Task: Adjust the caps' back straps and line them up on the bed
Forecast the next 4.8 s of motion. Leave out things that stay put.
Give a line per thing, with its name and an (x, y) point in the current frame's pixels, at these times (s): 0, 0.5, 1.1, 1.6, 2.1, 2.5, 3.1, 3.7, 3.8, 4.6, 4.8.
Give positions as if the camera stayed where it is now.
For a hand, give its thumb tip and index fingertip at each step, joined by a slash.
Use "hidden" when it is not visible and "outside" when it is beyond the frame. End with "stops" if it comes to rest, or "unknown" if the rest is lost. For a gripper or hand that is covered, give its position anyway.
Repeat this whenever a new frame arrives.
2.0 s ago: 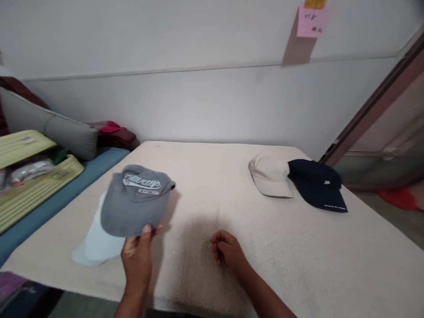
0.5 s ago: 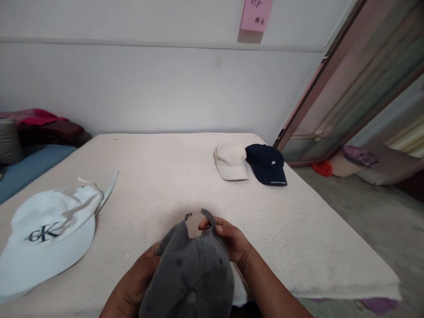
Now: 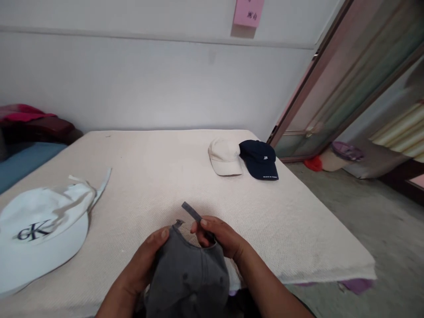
left hand: (172, 233)/(183, 228) (181, 229)/(182, 226) (183, 225)/(187, 230) (183, 223)/(185, 228) (179, 221)/(181, 226) (180, 223)/(182, 225) (181, 225)/(183, 226) (187, 233)/(185, 236) (187, 232)/(185, 236) (186, 233)/(185, 236) (185, 235)/(185, 234)
right hand: (203, 219)/(194, 231) (207, 203)/(200, 209) (184, 225)/(185, 223) (185, 223)/(189, 225) (190, 215)/(190, 222) (187, 222)/(188, 229) (187, 225)/(188, 232) (189, 236)/(192, 240) (189, 235)/(191, 237) (188, 235)/(187, 231) (189, 233)/(190, 231)

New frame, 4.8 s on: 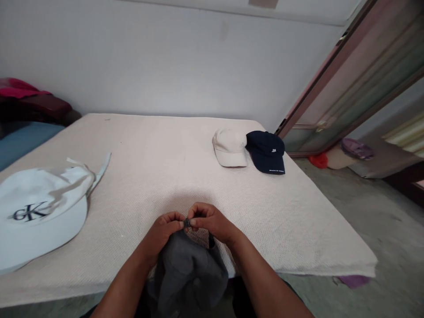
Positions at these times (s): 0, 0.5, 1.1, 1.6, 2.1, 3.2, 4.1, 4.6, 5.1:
gray Always baseball cap: (190, 270) (189, 272) (191, 273) (193, 273) (193, 275) (197, 276) (193, 274) stops
left hand: (186, 225)/(186, 224) (187, 225)/(186, 224) (189, 226)/(187, 225) (192, 229)/(190, 226) (193, 232)/(191, 228) (199, 234)/(197, 232) (195, 228)/(192, 227) (194, 227)/(191, 229) (192, 227)/(189, 231)
right hand: (191, 223)/(191, 221) (195, 217)/(197, 215) (194, 225)/(193, 223) (195, 225)/(195, 220) (195, 230)/(194, 224) (201, 234)/(197, 229) (194, 227)/(194, 223) stops

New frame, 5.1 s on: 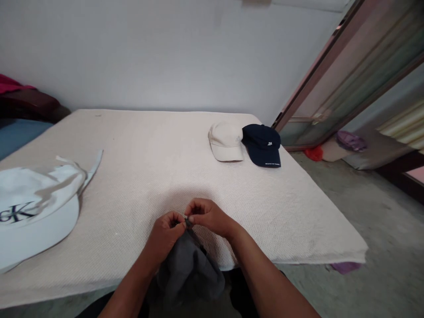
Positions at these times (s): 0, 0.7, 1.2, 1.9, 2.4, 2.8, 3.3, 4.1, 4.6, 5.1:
left hand: (187, 222)/(184, 226) (188, 222)/(184, 223) (189, 224)/(187, 222) (191, 228)/(187, 227) (194, 231)/(190, 228) (193, 229)/(190, 226) stops
right hand: (189, 221)/(188, 215) (189, 222)/(189, 217) (191, 220)/(189, 214) (193, 229)/(190, 222) (195, 231)/(190, 226) (194, 229)/(190, 223) (193, 228)/(190, 222) (192, 224)/(191, 219) (193, 228)/(190, 223) (191, 227)/(189, 222)

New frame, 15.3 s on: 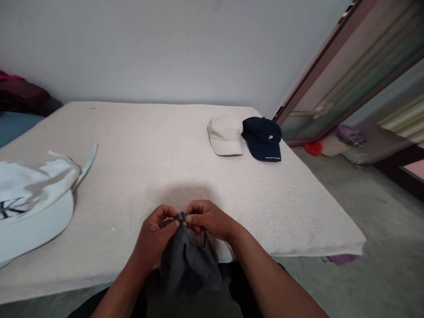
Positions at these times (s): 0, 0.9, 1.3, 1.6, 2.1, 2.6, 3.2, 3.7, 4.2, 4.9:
gray Always baseball cap: (189, 261) (194, 263) (197, 251) (196, 246) (198, 241) (192, 247) (192, 248) (190, 250) (193, 246) (192, 227)
left hand: (182, 221)/(178, 217) (178, 210)/(174, 205) (178, 179)/(172, 176) (186, 181)/(182, 179) (188, 184)/(187, 182) (185, 187)/(184, 187) (184, 190)/(182, 193) (183, 194)/(183, 198) (174, 182)/(171, 184) (176, 166)/(171, 166)
right hand: (186, 220)/(187, 221) (188, 210)/(189, 206) (196, 177)/(195, 174) (193, 179)/(194, 180) (192, 181)/(191, 180) (187, 186)/(184, 185) (185, 193)/(187, 191) (186, 195)/(186, 193) (186, 189)/(187, 190) (200, 170)/(200, 174)

